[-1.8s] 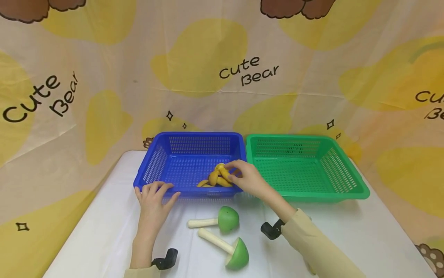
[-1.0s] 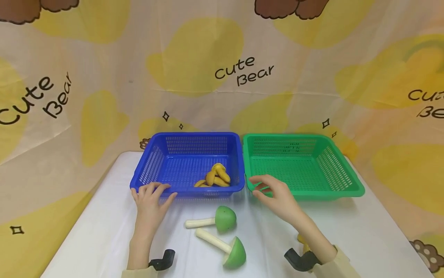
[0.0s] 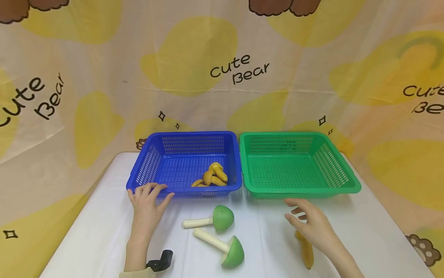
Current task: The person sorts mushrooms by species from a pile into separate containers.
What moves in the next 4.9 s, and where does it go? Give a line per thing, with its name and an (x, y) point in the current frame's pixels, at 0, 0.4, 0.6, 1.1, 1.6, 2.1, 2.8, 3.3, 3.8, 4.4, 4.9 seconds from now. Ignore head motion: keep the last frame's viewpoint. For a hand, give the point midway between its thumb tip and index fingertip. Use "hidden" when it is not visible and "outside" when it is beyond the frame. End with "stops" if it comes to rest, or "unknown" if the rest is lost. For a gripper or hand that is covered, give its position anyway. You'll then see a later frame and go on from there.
yellow-brown toy mushroom: (306, 249) (306, 249) (306, 249) (306, 249) (305, 246) (301, 242) (294, 231) (286, 217) (277, 197) (254, 174) (236, 167)
right hand: (283, 208) (294, 217) (296, 221) (297, 230) (296, 236) (291, 234) (284, 222) (275, 208) (265, 190) (242, 169) (225, 162)

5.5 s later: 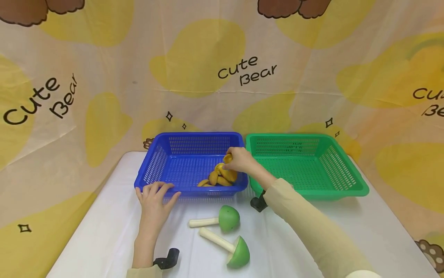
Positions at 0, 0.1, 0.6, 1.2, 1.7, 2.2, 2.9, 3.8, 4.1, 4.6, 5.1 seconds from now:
yellow-brown toy mushroom: (231, 167) (230, 168) (224, 174) stops
left hand: (174, 191) (174, 191) (173, 191) (174, 191) (173, 191) (173, 191) (184, 193) (211, 214) (214, 218) stops
right hand: (222, 163) (221, 163) (217, 167) (218, 168) (221, 166) (228, 164) (248, 166) (290, 179) (302, 184) (309, 188) (320, 189)

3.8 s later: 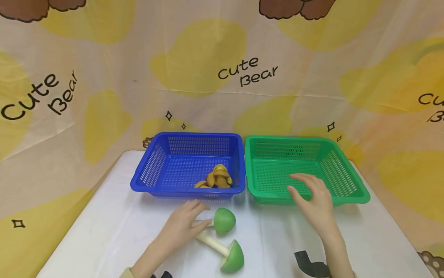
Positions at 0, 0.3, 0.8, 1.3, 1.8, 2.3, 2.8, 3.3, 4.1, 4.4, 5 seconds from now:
green-capped toy mushroom: (214, 222) (214, 222) (214, 222) (214, 222) (216, 221) (219, 218) (232, 210) (254, 206) (277, 179) (286, 182) (293, 178)
left hand: (207, 216) (209, 221) (211, 224) (211, 223) (211, 222) (214, 218) (226, 211) (246, 206) (270, 180) (277, 181) (284, 177)
right hand: (288, 183) (300, 189) (307, 192) (319, 194) (324, 198) stops

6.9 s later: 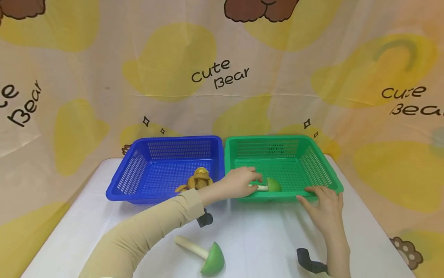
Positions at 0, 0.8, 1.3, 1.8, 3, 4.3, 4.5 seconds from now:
green-capped toy mushroom: (205, 255) (205, 255) (205, 255) (205, 255) (205, 253) (228, 223) (233, 215)
left hand: (257, 187) (235, 199) (224, 217) (209, 234) (200, 253) (221, 223) (227, 216)

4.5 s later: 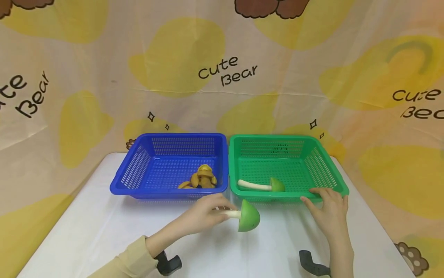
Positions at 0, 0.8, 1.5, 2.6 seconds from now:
green-capped toy mushroom: (237, 214) (263, 188) (270, 165) (265, 169)
left hand: (230, 215) (255, 189) (264, 167) (262, 169)

